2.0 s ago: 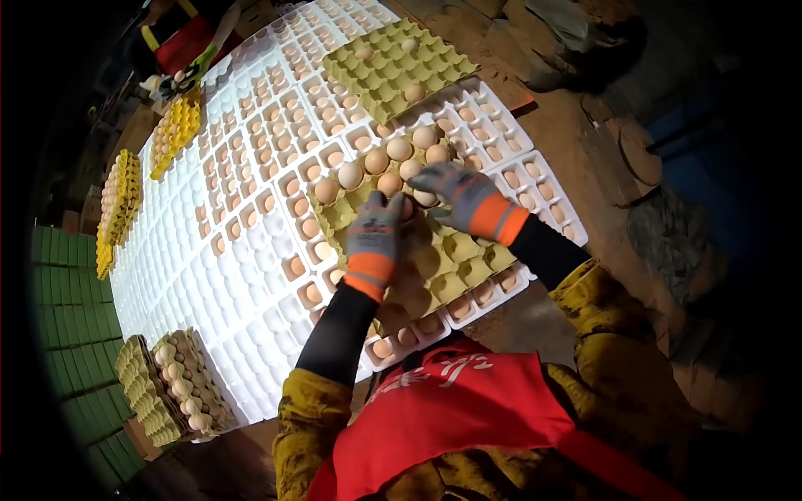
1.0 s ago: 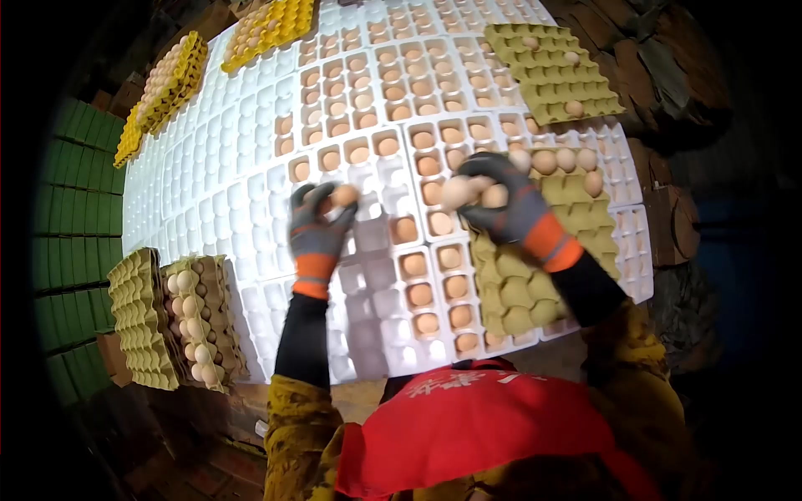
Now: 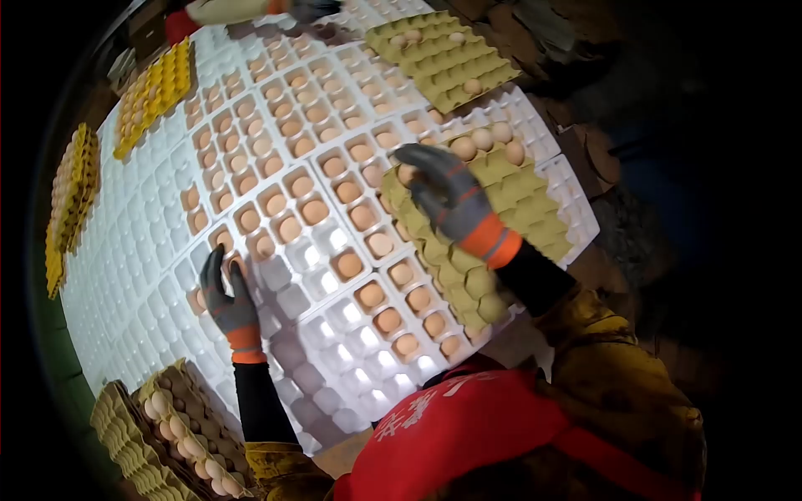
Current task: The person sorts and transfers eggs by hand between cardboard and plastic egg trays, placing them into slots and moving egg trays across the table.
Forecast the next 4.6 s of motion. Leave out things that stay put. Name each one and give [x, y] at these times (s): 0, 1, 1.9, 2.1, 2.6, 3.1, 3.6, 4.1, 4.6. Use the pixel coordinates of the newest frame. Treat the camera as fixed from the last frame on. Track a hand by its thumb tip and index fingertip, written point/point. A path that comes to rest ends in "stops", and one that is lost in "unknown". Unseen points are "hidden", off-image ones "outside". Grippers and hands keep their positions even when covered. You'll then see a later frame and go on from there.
olive cardboard egg tray: [482, 225] [482, 225] [482, 225] [482, 225] [482, 225] [477, 217] [457, 168] [117, 340] [142, 469]
handful of eggs: [409, 174] [444, 145] [242, 295] [242, 302] [240, 304] [240, 304] hidden hidden hidden
handful of eggs: [499, 140] [537, 130] [316, 260] [284, 265] [298, 256] [298, 256] hidden hidden hidden
left hand: [233, 265]/[220, 248] [441, 149]/[430, 123] [257, 299]/[230, 286] [249, 311]/[225, 292] [204, 322]/[191, 304] [463, 283]/[429, 261] [267, 326]/[229, 325] [200, 483]/[173, 457] outside
right hand: [412, 188]/[401, 155] [547, 126]/[527, 106] [319, 285]/[301, 248] [281, 285]/[265, 264] [309, 247]/[298, 220] [554, 209]/[553, 191] [571, 213]/[560, 177] [253, 425]/[211, 405] outside/[161, 492]

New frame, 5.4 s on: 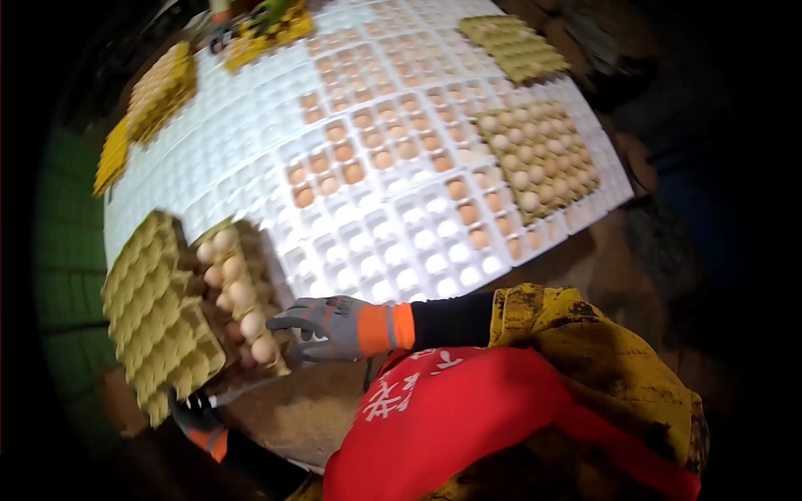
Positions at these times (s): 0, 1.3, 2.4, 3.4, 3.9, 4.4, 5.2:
handful of eggs: hidden [554, 189] [488, 183] [342, 201] [303, 216] [312, 217] hidden
handful of eggs: hidden [571, 171] [533, 176] [442, 171] [436, 162] [316, 142] hidden
left hand: [177, 395]/[166, 386] [563, 193]/[545, 177] [494, 181]/[484, 169] [356, 203]/[335, 198] [312, 201]/[287, 189] [336, 207]/[329, 198] [560, 193]/[558, 164]
right hand: [300, 355]/[275, 320] [573, 178]/[561, 162] [535, 188]/[529, 167] [445, 178]/[439, 155] [426, 156]/[418, 142] [305, 153]/[296, 135] [582, 193]/[573, 175]

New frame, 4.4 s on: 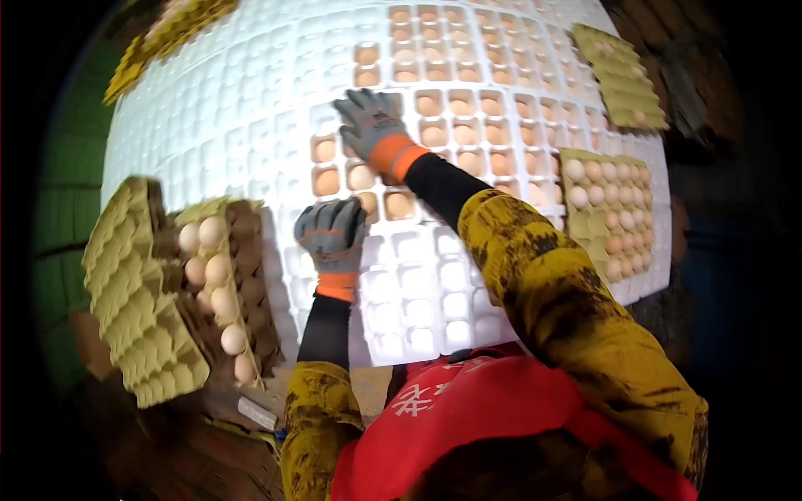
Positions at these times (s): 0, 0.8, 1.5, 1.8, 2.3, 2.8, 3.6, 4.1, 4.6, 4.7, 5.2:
handful of eggs: hidden [611, 264] [623, 237] [623, 220] [602, 227] [365, 251] [393, 241] hidden hidden hidden hidden
handful of eggs: hidden [619, 265] [629, 242] [643, 225] [635, 224] [418, 245] [480, 237] stops
handful of eggs: hidden hidden hidden hidden hidden hidden hidden [640, 249] [634, 235] [640, 229] [626, 197]
handful of eggs: hidden hidden hidden hidden hidden hidden [661, 246] [660, 257] [666, 243] [671, 243] [657, 218]
left hand: [362, 215]/[357, 203] [614, 284]/[628, 255] [622, 260]/[625, 234] [630, 228]/[623, 207] [601, 239]/[593, 215] [372, 265]/[361, 240] [388, 227]/[377, 204] [649, 270]/[651, 256] [648, 241]/[647, 224] [659, 233]/[656, 216] [642, 217]/[639, 212]
right hand: [341, 129]/[335, 101] [630, 281]/[632, 260] [642, 252]/[649, 230] [654, 242]/[655, 222] [637, 238]/[641, 218] [431, 261]/[424, 242] [646, 270]/[651, 252] [663, 266]/[662, 248] [670, 251]/[672, 228] [678, 247]/[675, 223] [662, 226]/[665, 210]

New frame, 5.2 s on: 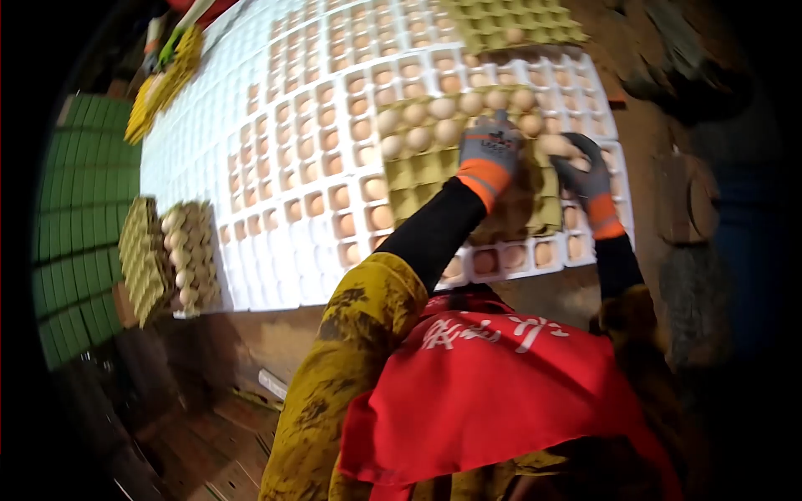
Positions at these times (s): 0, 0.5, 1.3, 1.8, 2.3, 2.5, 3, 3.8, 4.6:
handful of eggs: [486, 132] [259, 251] [265, 245] hidden hidden hidden hidden hidden hidden
handful of eggs: [561, 150] [313, 251] [321, 230] [321, 230] [321, 230] [321, 230] [321, 230] [321, 230] hidden
handful of eggs: hidden hidden hidden [383, 142] [419, 133] [442, 126] [450, 107] [245, 268] [218, 286]
handful of eggs: hidden hidden hidden [532, 123] [522, 122] [516, 123] [526, 99] [317, 265] [299, 270]
left hand: [507, 150]/[503, 145] [265, 255]/[251, 246] [240, 247]/[237, 233] [387, 169]/[387, 137] [428, 145]/[427, 114] [448, 147]/[449, 116] [463, 125]/[471, 103] [259, 270]/[245, 259] [222, 277]/[213, 265]
right hand: [558, 158]/[562, 135] [303, 263]/[302, 233] [305, 270]/[293, 253] [538, 141]/[532, 111] [519, 136]/[518, 114] [514, 136]/[515, 110] [532, 111]/[521, 83] [317, 277]/[312, 246] [296, 268]/[297, 245]

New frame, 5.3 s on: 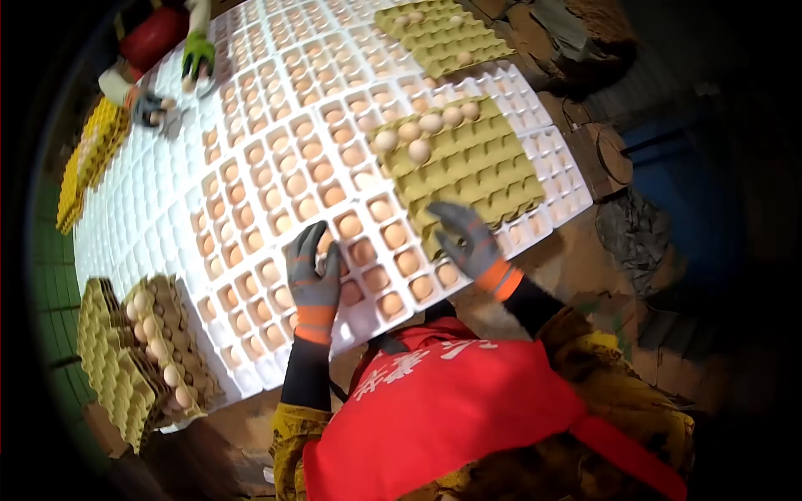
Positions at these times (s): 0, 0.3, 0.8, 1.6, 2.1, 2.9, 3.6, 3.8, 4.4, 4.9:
olive cardboard egg tray: [461, 173] [461, 173] [461, 173] [461, 173] [461, 173] [461, 173] [461, 173] [466, 166] [454, 142] [80, 379]
handful of eggs: [403, 145] [408, 138] [413, 139] [408, 120] [338, 196] [260, 376] hidden hidden hidden hidden
handful of eggs: [459, 114] [483, 102] [499, 83] [445, 112] [449, 150] [308, 359] hidden hidden hidden hidden
left hand: [335, 248]/[324, 225] [427, 168]/[430, 136] [403, 146]/[394, 131] [407, 126]/[399, 105] [337, 207]/[326, 200] [277, 375]/[264, 360] [265, 374]/[252, 360] [333, 324]/[326, 301] [408, 255]/[381, 224] [140, 458]/[148, 453]
right hand: [438, 237]/[433, 208] [480, 118]/[467, 95] [501, 89]/[488, 78] [444, 123]/[434, 109] [452, 137]/[423, 149] [328, 351]/[311, 332] [385, 289]/[376, 264] [524, 164]/[543, 147] [531, 137]/[525, 126] unknown

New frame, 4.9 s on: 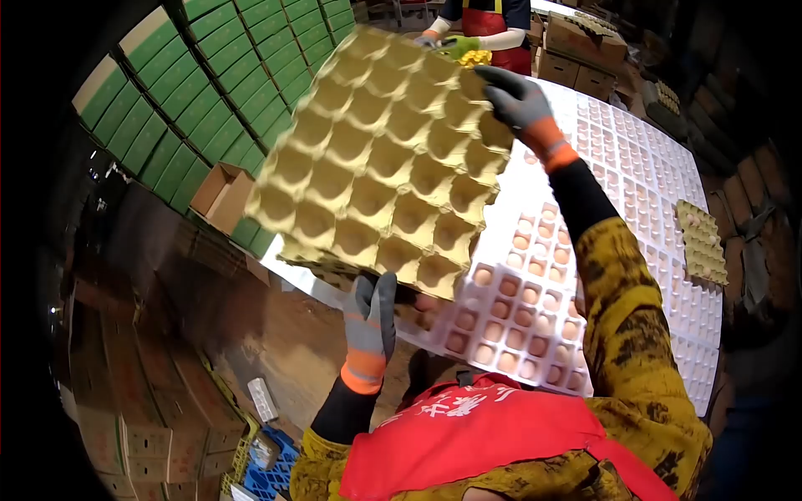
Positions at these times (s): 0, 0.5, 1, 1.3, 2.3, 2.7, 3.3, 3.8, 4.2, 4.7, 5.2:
olive cardboard egg tray: [382, 163] [365, 206] [395, 187] [609, 211] [651, 229] stops
stack of empty cardboard egg trays: [328, 266] [328, 266] [396, 182] [608, 213] [648, 239] stops
handful of eggs: hidden hidden hidden hidden [381, 276] [402, 281] [413, 243] [456, 151] [478, 149] [471, 150] [471, 150]
handful of eggs: hidden hidden hidden hidden [419, 292] [435, 281] [448, 245] [510, 167] [526, 165] hidden hidden
handful of eggs: hidden hidden hidden hidden hidden hidden hidden [397, 258] [397, 258] [397, 258] [420, 251]
handful of eggs: hidden hidden hidden hidden [456, 234] [456, 234] [456, 234] [456, 234] [456, 234] [456, 234] [464, 220]
left hand: [387, 280]/[391, 287] [262, 227]/[273, 217] [308, 243]/[307, 212] [407, 217]/[415, 200] [373, 286]/[386, 267] [395, 303]/[408, 287] [404, 270]/[413, 249] [457, 160]/[457, 149] [481, 152]/[480, 142] [448, 143]/[452, 140] [418, 254]/[433, 242]
right hand: [488, 93]/[476, 76] [423, 172]/[448, 154] [439, 236]/[487, 202] [637, 262]/[648, 248] [413, 302]/[420, 283] [432, 285]/[440, 265] [434, 261]/[446, 241] [499, 169]/[514, 162] [527, 152]/[526, 152] [519, 170]/[521, 161] [464, 219]/[469, 209]

